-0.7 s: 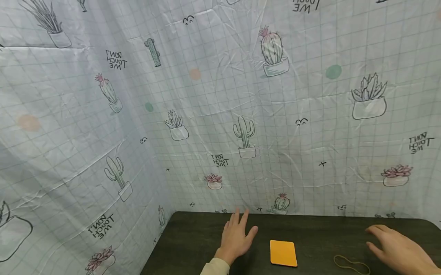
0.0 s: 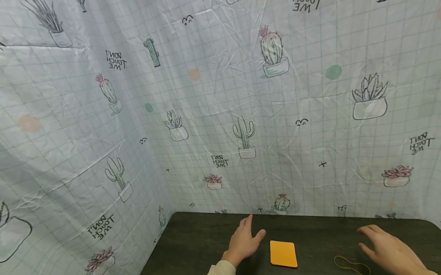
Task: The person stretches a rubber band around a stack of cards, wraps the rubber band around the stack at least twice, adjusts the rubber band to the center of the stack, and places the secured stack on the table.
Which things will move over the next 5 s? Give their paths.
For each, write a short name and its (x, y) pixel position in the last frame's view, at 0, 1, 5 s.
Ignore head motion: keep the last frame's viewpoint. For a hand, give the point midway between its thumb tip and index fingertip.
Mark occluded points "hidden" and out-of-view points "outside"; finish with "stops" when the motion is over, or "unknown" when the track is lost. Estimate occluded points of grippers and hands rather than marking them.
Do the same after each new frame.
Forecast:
left hand: (266, 220) (278, 237) (285, 247)
right hand: (363, 238) (345, 247) unknown

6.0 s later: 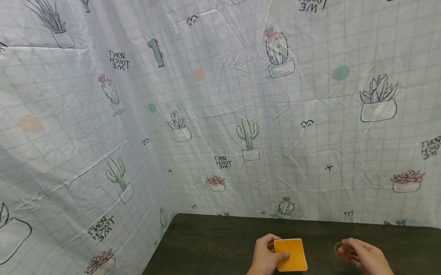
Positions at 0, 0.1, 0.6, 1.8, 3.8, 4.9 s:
stack of orange cards: (291, 255) (291, 256) (290, 254) (291, 254) (293, 249) (286, 240)
tan rubber band: (341, 250) (339, 248) (337, 240) (327, 238) (300, 246) (290, 244)
left hand: (293, 247) (293, 247) (292, 245) (294, 244) (295, 241) (287, 235)
right hand: (347, 238) (348, 237) (341, 231) (329, 234) (300, 243) (301, 258)

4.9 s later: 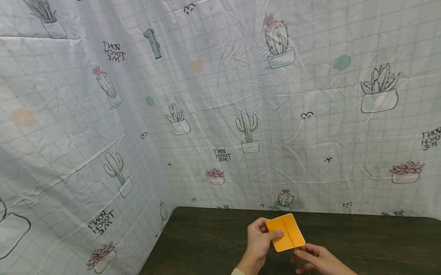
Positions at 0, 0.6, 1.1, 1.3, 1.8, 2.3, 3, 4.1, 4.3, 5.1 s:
stack of orange cards: (285, 232) (283, 229) (281, 225) (282, 226) (282, 224) (277, 221) (278, 222) (284, 232) (286, 236) (290, 246)
tan rubber band: (289, 235) (287, 239) (287, 242) (288, 243) (280, 223) (286, 222) (288, 225) (286, 240) (288, 243) (291, 248)
left hand: (287, 226) (284, 222) (283, 220) (283, 221) (283, 221) (279, 217) (278, 217) (285, 225) (288, 227) (293, 236)
right hand: (300, 249) (296, 264) (294, 270) (290, 263) (286, 240) (300, 231) (308, 234) (302, 238) stops

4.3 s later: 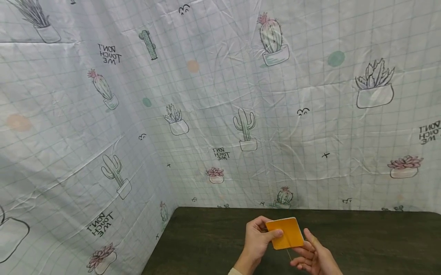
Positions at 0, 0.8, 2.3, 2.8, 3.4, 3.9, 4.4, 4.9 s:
stack of orange cards: (285, 233) (289, 243) (289, 241) (278, 225) (284, 225) (284, 228) (286, 229) (287, 232)
tan rubber band: (287, 240) (291, 245) (291, 244) (281, 228) (288, 229) (288, 231) stops
left hand: (287, 224) (292, 233) (290, 230) (279, 218) (286, 219) (286, 221) (288, 222) (288, 224)
right hand: (302, 235) (301, 233) (302, 234) (305, 237) (296, 241) (297, 240) (297, 241) (297, 245)

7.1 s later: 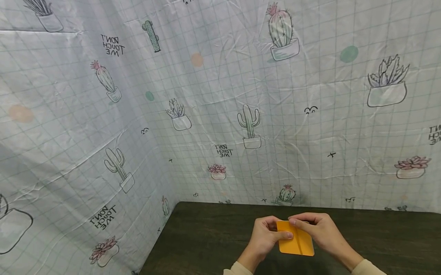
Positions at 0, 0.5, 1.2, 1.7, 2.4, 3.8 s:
stack of orange cards: (296, 238) (296, 238) (290, 235) (287, 233) (290, 242) (295, 244)
tan rubber band: (297, 240) (298, 239) (292, 235) (289, 234) (292, 242) (296, 245)
left hand: (297, 227) (298, 228) (292, 226) (289, 225) (286, 234) (289, 238)
right hand: (297, 217) (296, 218) (303, 220) (304, 226) (307, 237) (311, 242)

